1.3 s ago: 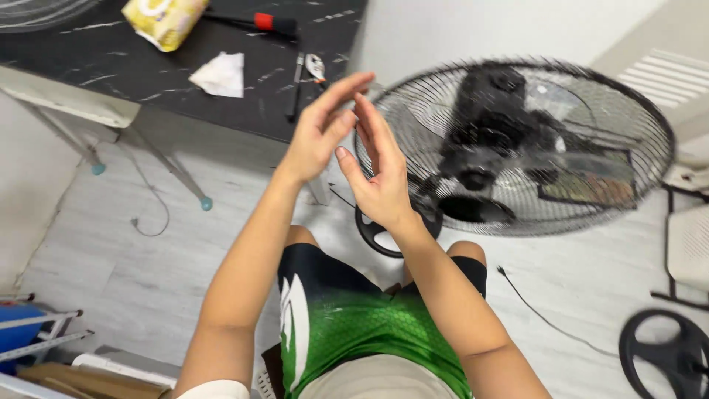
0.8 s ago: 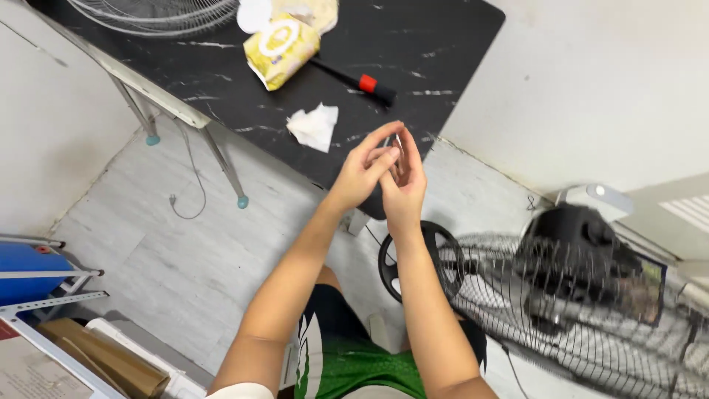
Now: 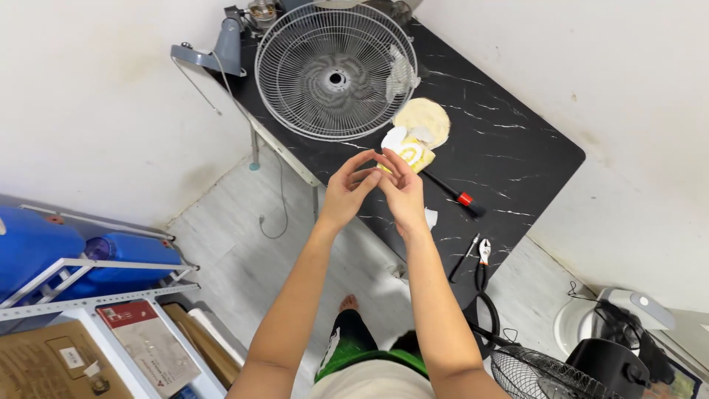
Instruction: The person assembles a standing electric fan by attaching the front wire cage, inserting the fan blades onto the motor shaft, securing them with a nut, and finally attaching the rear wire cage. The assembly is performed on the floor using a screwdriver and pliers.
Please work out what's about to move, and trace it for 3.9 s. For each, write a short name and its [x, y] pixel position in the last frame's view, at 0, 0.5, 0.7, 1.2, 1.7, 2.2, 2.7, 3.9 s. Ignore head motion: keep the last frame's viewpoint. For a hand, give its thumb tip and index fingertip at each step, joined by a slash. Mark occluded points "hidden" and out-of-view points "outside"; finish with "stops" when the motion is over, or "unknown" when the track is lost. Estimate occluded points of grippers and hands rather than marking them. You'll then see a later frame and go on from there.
gray wire fan cage: [336, 73] [336, 73] [336, 73] [336, 73] [340, 63] [347, 64] [359, 56] [458, 103]
left hand: [377, 175]/[373, 153] [360, 167]/[355, 150] [359, 161]/[354, 145] [363, 139]/[341, 119] [332, 131]/[303, 104] [295, 114]/[281, 103] [309, 106]/[309, 108] [400, 135]/[391, 129]
right hand: [378, 176]/[385, 151] [362, 167]/[365, 154] [360, 163]/[358, 158] [365, 141]/[374, 146] [362, 140]/[373, 148] [364, 134]/[371, 137] [383, 143]/[392, 137] [462, 179]/[466, 178]

